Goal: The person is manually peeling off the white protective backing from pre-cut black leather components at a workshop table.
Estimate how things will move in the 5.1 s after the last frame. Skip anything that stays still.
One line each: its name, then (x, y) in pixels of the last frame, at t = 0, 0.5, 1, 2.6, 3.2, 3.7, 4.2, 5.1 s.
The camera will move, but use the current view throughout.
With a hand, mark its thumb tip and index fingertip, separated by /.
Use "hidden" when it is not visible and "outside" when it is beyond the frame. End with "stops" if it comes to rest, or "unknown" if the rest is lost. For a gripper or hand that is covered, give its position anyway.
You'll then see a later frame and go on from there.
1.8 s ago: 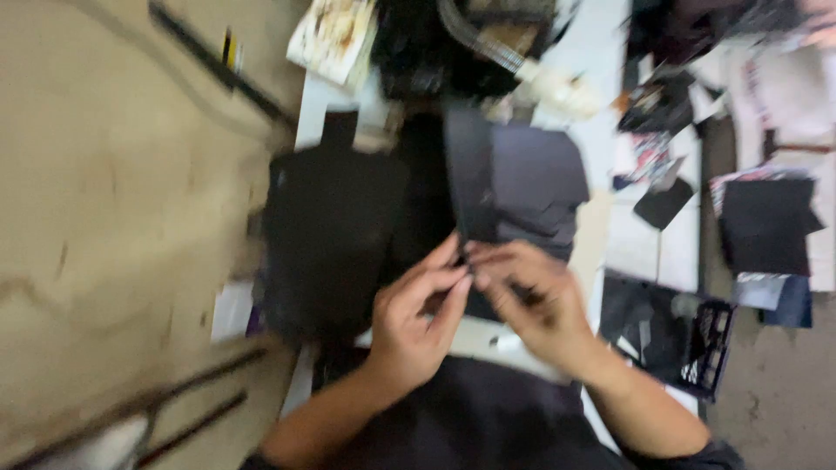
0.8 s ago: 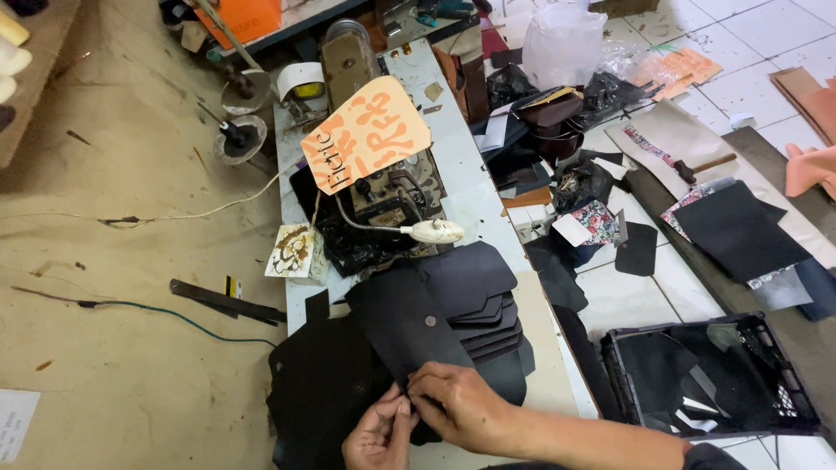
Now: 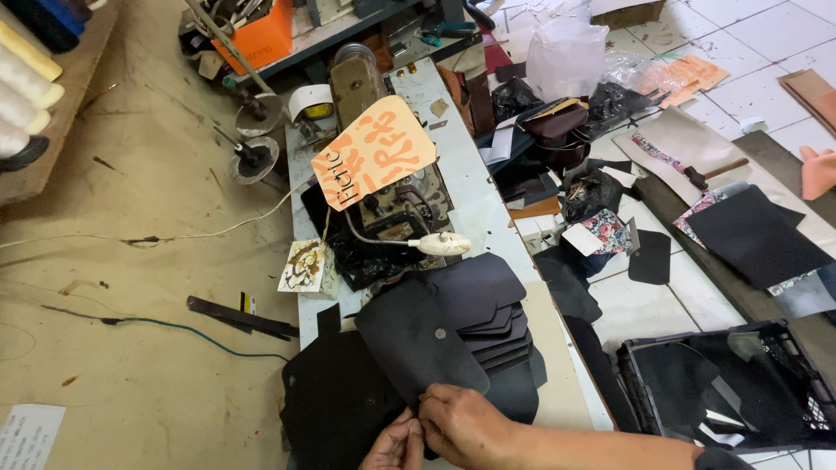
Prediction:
black leather flap with metal snap: (417, 342) (421, 336) (415, 340) (413, 344) (386, 370) (390, 380) (386, 392) (395, 362)
gray-backed leather panel with white strip: hidden hidden hidden (434, 400) (440, 406) (444, 410) (445, 425) (422, 391)
left hand: (419, 428)/(422, 421) (422, 420)/(423, 416) (423, 421)/(427, 416) (437, 405)/(431, 429) (412, 414)/(390, 400) (433, 416)/(397, 391) (427, 419)/(404, 425) (423, 385)/(406, 377)
right hand: (418, 422)/(427, 428) (421, 416)/(428, 416) (427, 412)/(437, 416) (438, 387)/(440, 372) (420, 423)/(415, 392) (465, 372)/(448, 357) (472, 375)/(431, 353) (458, 370)/(445, 369)

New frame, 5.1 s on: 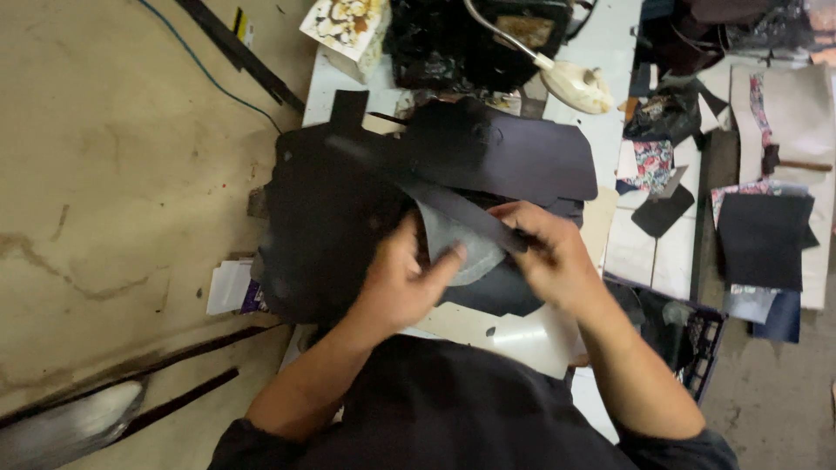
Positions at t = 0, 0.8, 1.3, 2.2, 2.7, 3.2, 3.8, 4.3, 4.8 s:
black leather flap with metal snap: (438, 202) (463, 211) (466, 222) (487, 239) (506, 250) (500, 263) (514, 232) (512, 242) (602, 214)
gray-backed leather panel with white strip: (455, 248) (458, 239) (461, 232) (466, 267) (463, 262) (460, 273) (428, 207) (455, 246) (464, 246)
left hand: (462, 245)/(440, 224) (438, 260)/(439, 202) (467, 253)/(475, 211) (483, 229)/(486, 226) (464, 223)/(456, 199) (480, 223)/(484, 224) (460, 201)/(438, 146) (479, 223)/(482, 211) (409, 208)/(408, 206)
right hand: (505, 246)/(492, 238) (446, 285)/(472, 203) (481, 249)/(470, 219) (473, 258)/(486, 212) (497, 228)/(492, 230) (508, 223)/(514, 237) (552, 229)/(533, 229) (472, 293)/(521, 191) (676, 169)/(669, 211)

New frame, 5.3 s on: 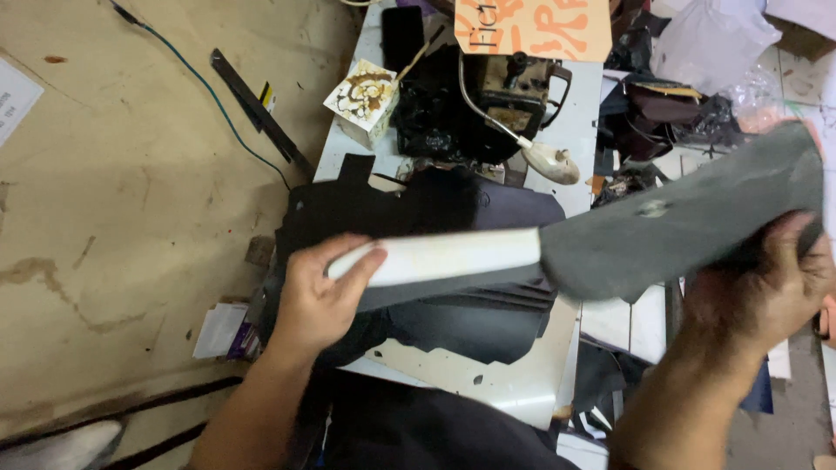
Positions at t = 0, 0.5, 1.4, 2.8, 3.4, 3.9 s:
black leather flap with metal snap: (679, 219) (670, 151) hidden hidden hidden hidden
gray-backed leather panel with white strip: (438, 265) (125, 314) (432, 327) hidden hidden hidden
left hand: (379, 256)/(377, 249) (24, 347)/(11, 359) (351, 325)/(373, 317) (361, 280)/(345, 243) (355, 278)/(337, 242) (349, 274)/(329, 242)
right hand: (799, 210)/(800, 180) (697, 171)/(713, 83) (528, 315)/(511, 214) (596, 298)/(599, 267) (525, 269)/(540, 217) (488, 259)/(496, 211)

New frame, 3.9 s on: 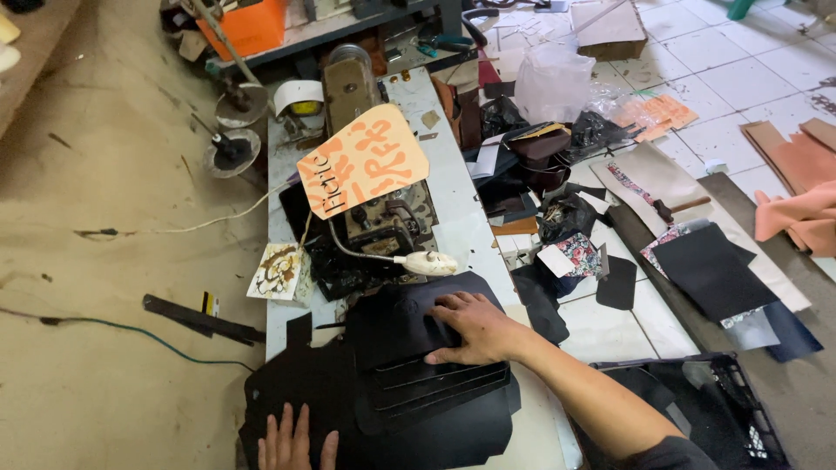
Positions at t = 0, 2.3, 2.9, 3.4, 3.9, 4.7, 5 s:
black leather flap with metal snap: (311, 405) (483, 339) (474, 339) (400, 363) (436, 359) (420, 351) (413, 342)
right hand: (430, 361)/(424, 313) (509, 365)/(484, 335) (507, 410)/(455, 384) (466, 464)/(424, 400) (411, 383)/(420, 354) (430, 346)/(421, 340) (426, 351)/(421, 341)

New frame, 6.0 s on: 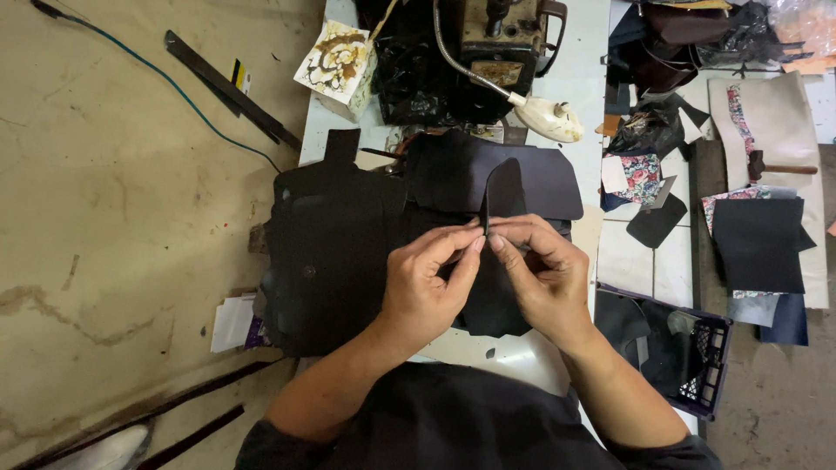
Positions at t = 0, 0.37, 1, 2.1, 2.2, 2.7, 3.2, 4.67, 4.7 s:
black leather flap with metal snap: (500, 228) (503, 228) (506, 234) (493, 245) (491, 246) (462, 228) (475, 210) stops
left hand: (481, 243)/(485, 228) (481, 247)/(487, 231) (481, 252)/(486, 241) (461, 247)/(465, 241) (456, 242)/(464, 235) (422, 219)/(406, 189) (462, 279)/(459, 258) (454, 291)/(460, 295) (453, 290)/(459, 296)
right hand: (488, 237)/(483, 232) (492, 237)/(485, 232) (492, 243)/(486, 244) (471, 250)/(470, 242) (468, 254)/(470, 237) (458, 345)/(450, 257) (467, 290)/(463, 272) (464, 291)/(465, 297) (463, 291)/(464, 296)

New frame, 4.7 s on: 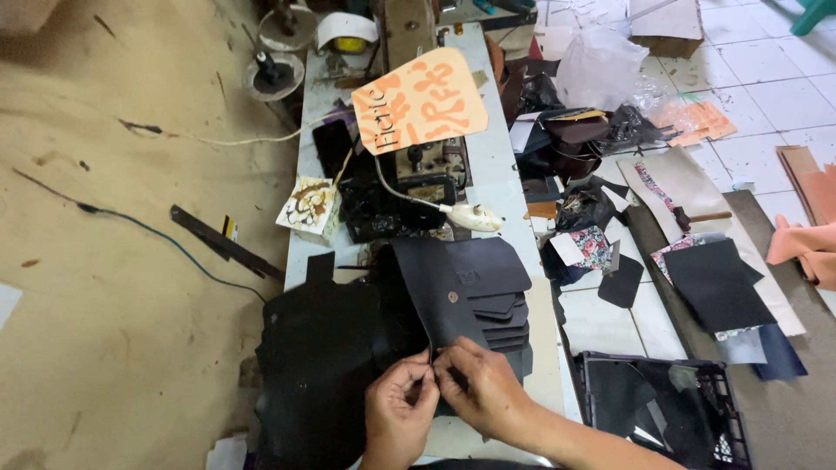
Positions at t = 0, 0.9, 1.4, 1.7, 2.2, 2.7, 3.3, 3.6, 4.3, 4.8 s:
black leather flap with metal snap: (436, 299) (431, 308) (428, 311) (424, 312) (415, 309) (417, 309) (426, 308) (426, 308) (429, 309) (423, 317)
left hand: (431, 375)/(437, 380) (426, 378)/(435, 380) (433, 378)/(439, 380) (435, 384)/(438, 382) (432, 383)/(435, 387) (440, 388)/(443, 392) (441, 372)/(447, 375) (447, 377)/(449, 383) (455, 371)/(456, 387) (463, 383)/(452, 403)
right hand: (437, 371)/(438, 376) (432, 378)/(436, 381) (436, 378)/(443, 376) (434, 383)/(436, 377) (438, 379)/(436, 380) (449, 376)/(446, 374) (446, 366)/(443, 367) (447, 376)/(447, 371) (457, 362)/(458, 369) (463, 390)/(466, 380)

